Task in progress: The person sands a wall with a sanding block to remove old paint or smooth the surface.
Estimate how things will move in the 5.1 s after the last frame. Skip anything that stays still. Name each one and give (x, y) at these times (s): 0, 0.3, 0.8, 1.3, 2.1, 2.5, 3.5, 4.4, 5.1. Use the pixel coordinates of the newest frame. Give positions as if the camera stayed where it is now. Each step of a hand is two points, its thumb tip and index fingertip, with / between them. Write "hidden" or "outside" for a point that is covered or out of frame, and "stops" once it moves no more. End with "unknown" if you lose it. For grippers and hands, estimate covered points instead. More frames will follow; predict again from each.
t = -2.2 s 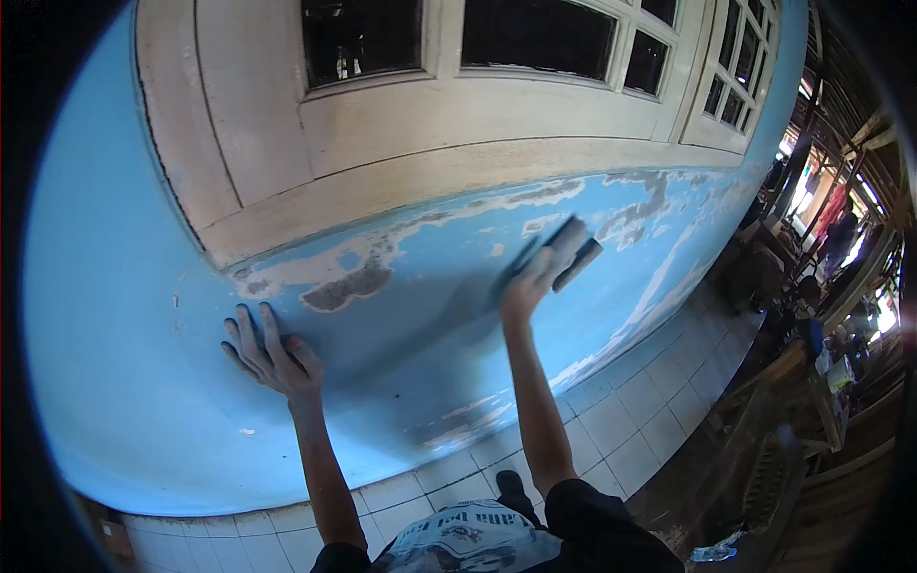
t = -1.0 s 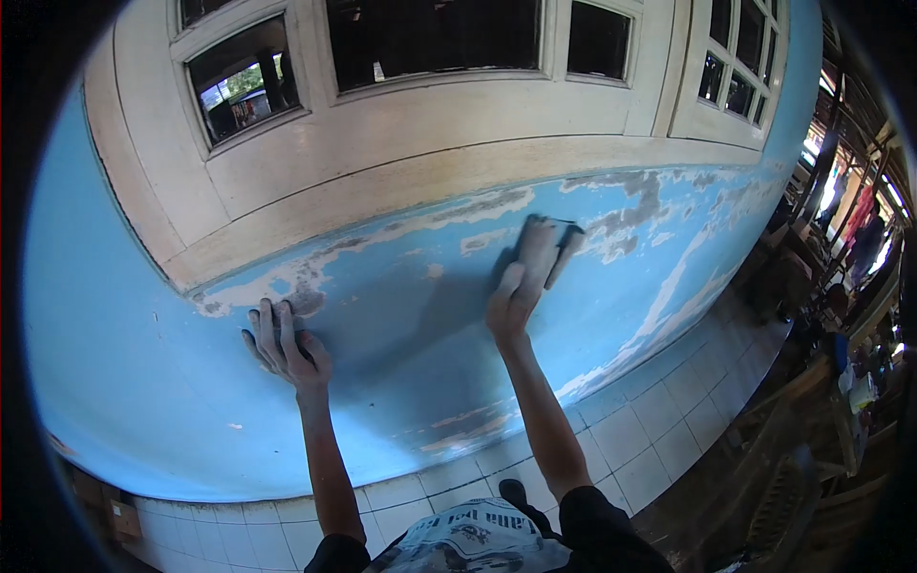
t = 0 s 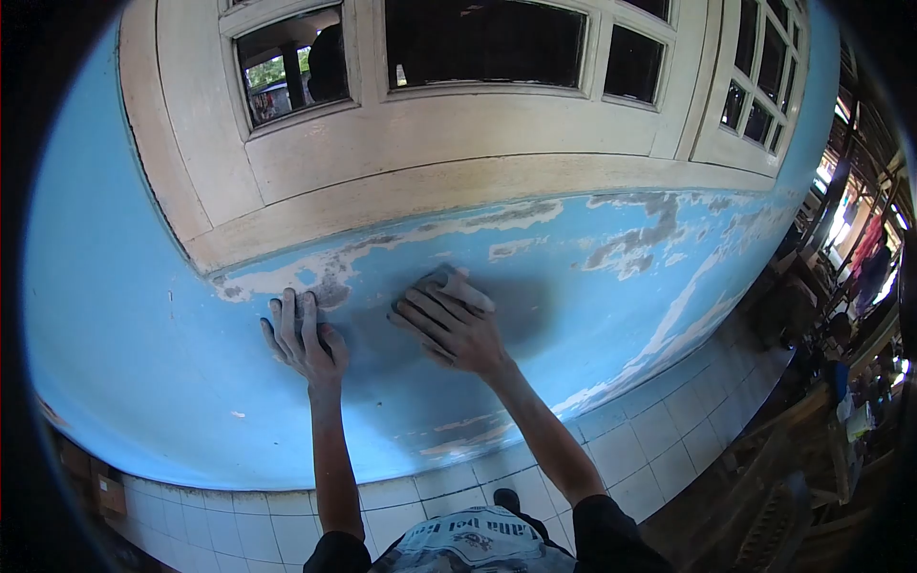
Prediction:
gray sanding block with sandpaper: (444, 298) (476, 276) (473, 273) (465, 278) (413, 325) (417, 324) (498, 281) (613, 249) (662, 241)
left hand: (320, 325)/(307, 293) (323, 325)/(307, 294) (320, 324)/(310, 294) (319, 325)/(310, 294) (322, 326)/(310, 294) (321, 326)/(309, 293) (329, 327)/(305, 295) (356, 326)/(334, 289) (390, 309)/(385, 269)
right hand: (428, 331)/(402, 314) (446, 314)/(449, 279) (436, 324)/(413, 296) (428, 312)/(428, 272) (384, 354)/(370, 322) (386, 351)/(372, 322) (475, 320)/(473, 284) (560, 260)/(596, 235) (628, 247)/(652, 226)

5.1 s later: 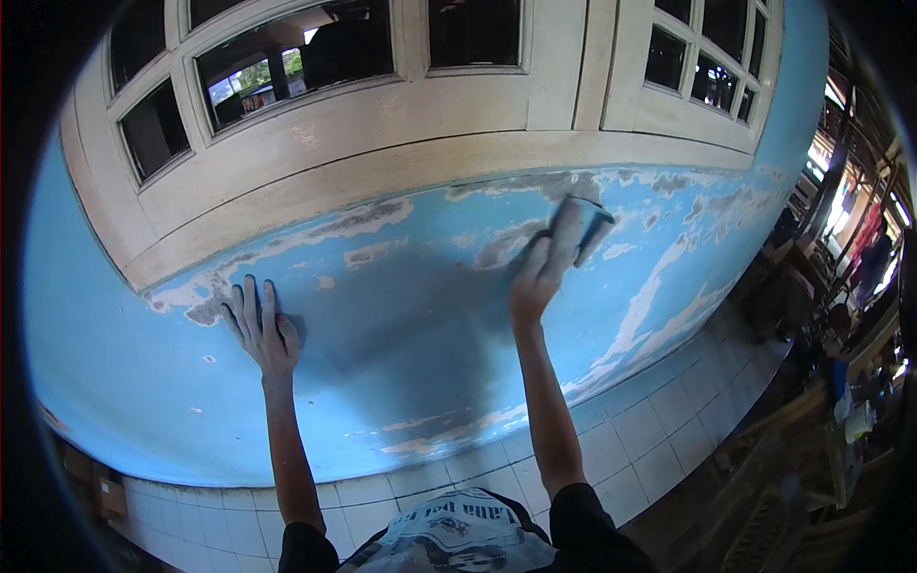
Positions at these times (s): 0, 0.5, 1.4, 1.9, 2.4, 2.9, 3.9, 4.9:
gray sanding block with sandpaper: (579, 231) (510, 229) (447, 243) (481, 219) (380, 282) (303, 306) (305, 321) (284, 312)
left hand: (276, 316)/(267, 280) (277, 315)/(266, 280) (278, 316)/(270, 281) (278, 316)/(270, 281) (293, 323)/(279, 292) (360, 329)/(301, 291) (324, 332)/(289, 307) (315, 316)/(276, 295)
right hand: (535, 241)/(564, 214) (500, 265)/(494, 235) (449, 281)/(437, 247) (456, 273)/(441, 240) (391, 314)/(367, 286) (344, 324)/(325, 312) (283, 234)/(250, 232) (271, 247)/(256, 247)

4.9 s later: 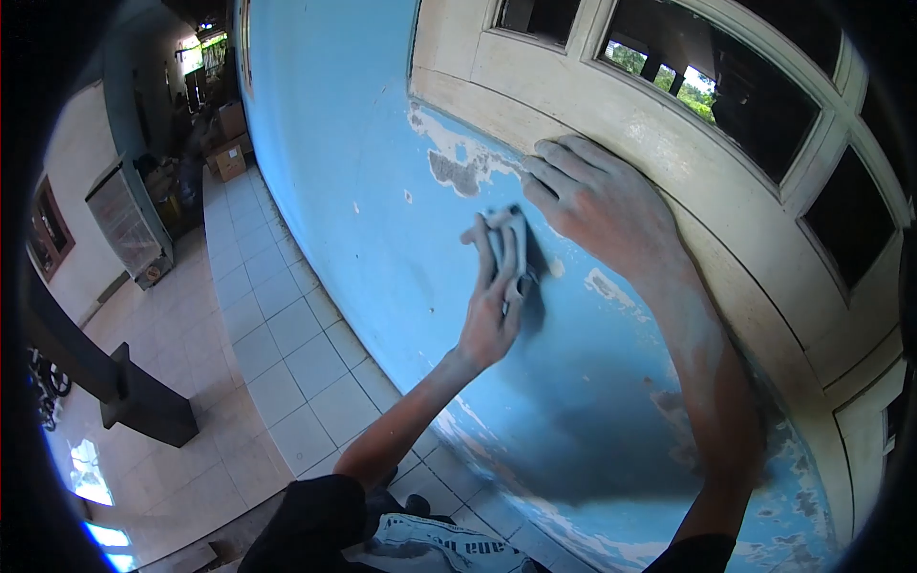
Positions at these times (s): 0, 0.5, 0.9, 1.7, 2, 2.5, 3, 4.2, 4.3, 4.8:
gray sanding block with sandpaper: (506, 246) (462, 201) (494, 227) (489, 211) (501, 215) (505, 227) (504, 228) (501, 229) (557, 298) (512, 237)
left hand: (522, 279)/(516, 229) (485, 235)/(476, 187) (510, 246)/(502, 197) (508, 239)/(500, 191) (521, 250)/(513, 201) (522, 264)/(521, 211) (507, 259)/(512, 210) (518, 260)/(512, 214) (552, 321)/(567, 273) (522, 277)/(528, 219)
right hand: (556, 195)/(546, 181) (590, 207)/(576, 188) (597, 214)/(580, 190) (591, 210)/(578, 192) (590, 213)/(577, 193) (595, 208)/(578, 188) (594, 211)/(578, 192) stops

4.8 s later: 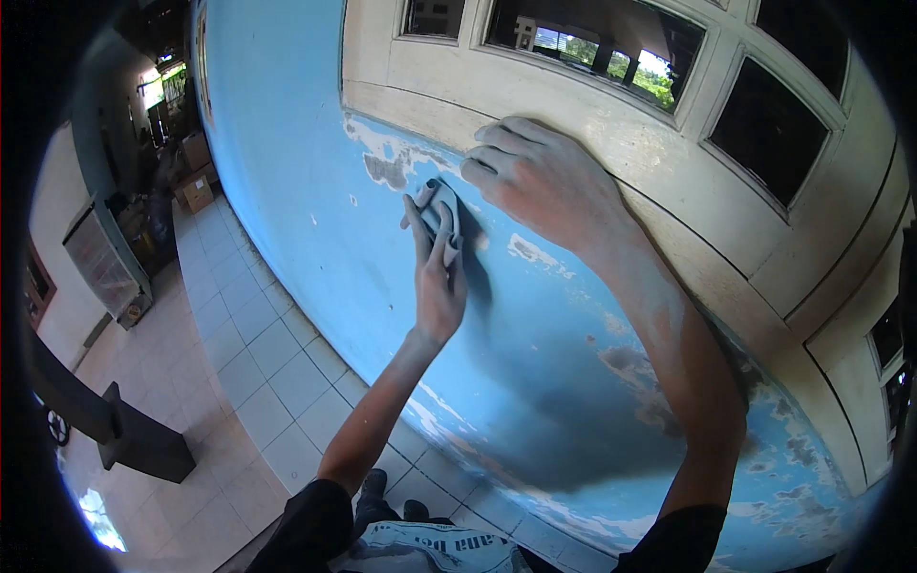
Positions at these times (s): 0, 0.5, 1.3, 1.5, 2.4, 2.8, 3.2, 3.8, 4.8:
gray sanding block with sandpaper: (438, 219) (470, 244) (398, 193) (435, 259) (369, 164) (349, 166) (347, 166) (399, 210) (403, 158)
left hand: (454, 256)/(450, 200) (486, 279)/(483, 229) (431, 223)/(404, 188) (454, 283)/(430, 242) (396, 190)/(379, 160) (372, 173)/(357, 150) (375, 178)/(353, 154) (423, 232)/(399, 198) (423, 191)/(414, 151)
right hand: (496, 179)/(487, 169) (561, 188)/(549, 172) (556, 199)/(537, 177) (553, 201)/(539, 180) (545, 207)/(542, 184) (543, 207)/(541, 183) (543, 207)/(542, 184) (544, 214)/(543, 189) (541, 221)/(545, 189)

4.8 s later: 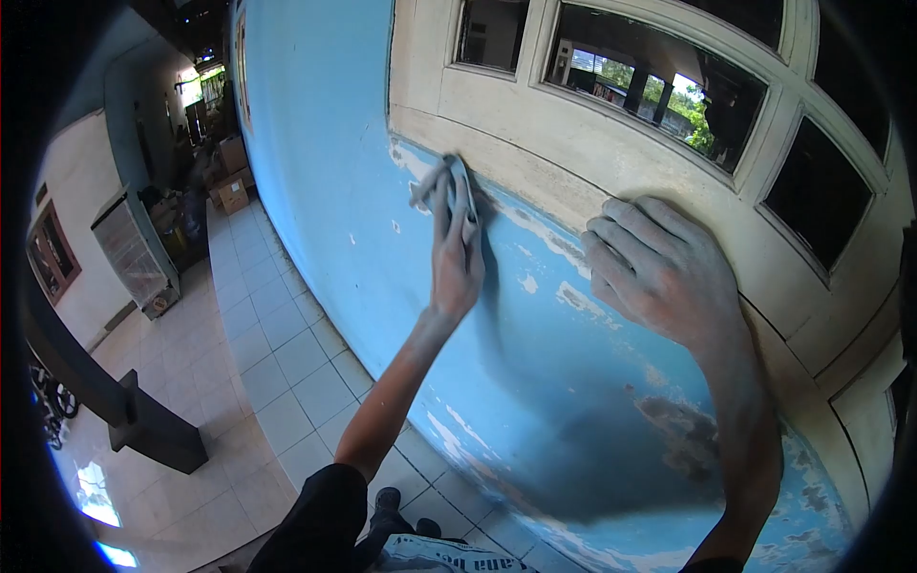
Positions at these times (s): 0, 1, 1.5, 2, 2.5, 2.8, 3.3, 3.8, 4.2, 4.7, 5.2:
gray sanding block with sandpaper: (453, 192) (415, 191) (495, 243) (470, 226) (521, 279) (582, 337) (564, 308) (588, 341) (594, 334) (435, 214) (571, 374)
left hand: (472, 228)/(465, 185) (439, 220)/(435, 204) (488, 272)/(498, 226) (482, 272)/(490, 254) (519, 312)/(532, 277) (567, 369)/(593, 342) (573, 340)/(580, 312) (585, 369)/(607, 345) (582, 363)/(612, 331) (462, 252)/(451, 225) (548, 393)/(568, 366)
right hand: (594, 274)/(601, 243) (594, 273)/(600, 242) (594, 275)/(601, 248) (601, 260)/(602, 243) (601, 260)/(609, 245) (597, 257)/(610, 237) (612, 247)/(612, 243) (624, 229)/(612, 201) (615, 235)/(608, 209) (614, 242)/(617, 214) (612, 245)/(618, 225)

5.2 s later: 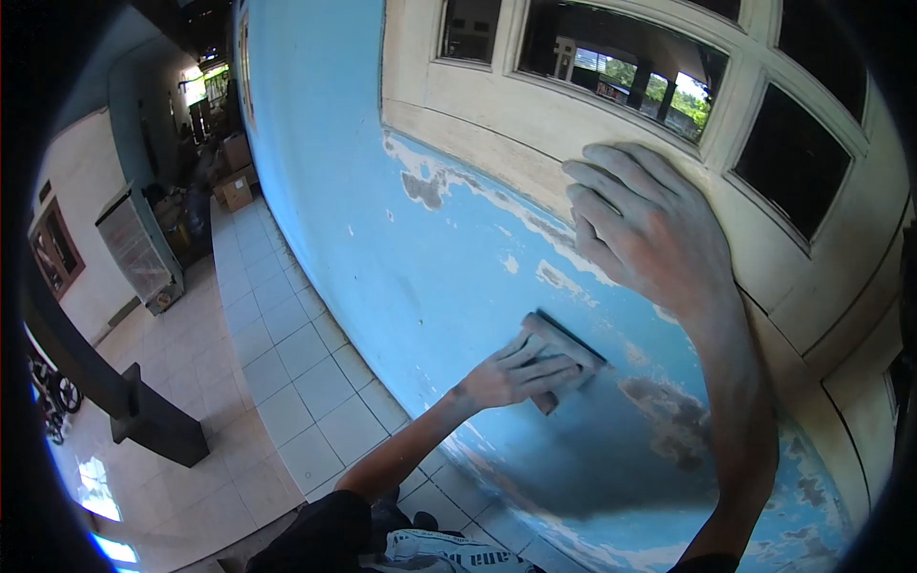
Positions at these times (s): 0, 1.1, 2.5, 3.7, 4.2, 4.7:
gray sanding block with sandpaper: (559, 358) (378, 201) (450, 233) (462, 273) (481, 252) (471, 241)
left hand: (536, 377)/(555, 350) (398, 212)/(391, 200) (449, 242)/(447, 216) (421, 281)/(436, 267) (408, 169)/(413, 143) (408, 172)/(418, 147)
right hand: (583, 219)/(589, 199) (581, 219)/(589, 197) (588, 216)/(591, 197) (466, 296)/(442, 262) (457, 262)/(454, 234) (448, 247)/(455, 223)

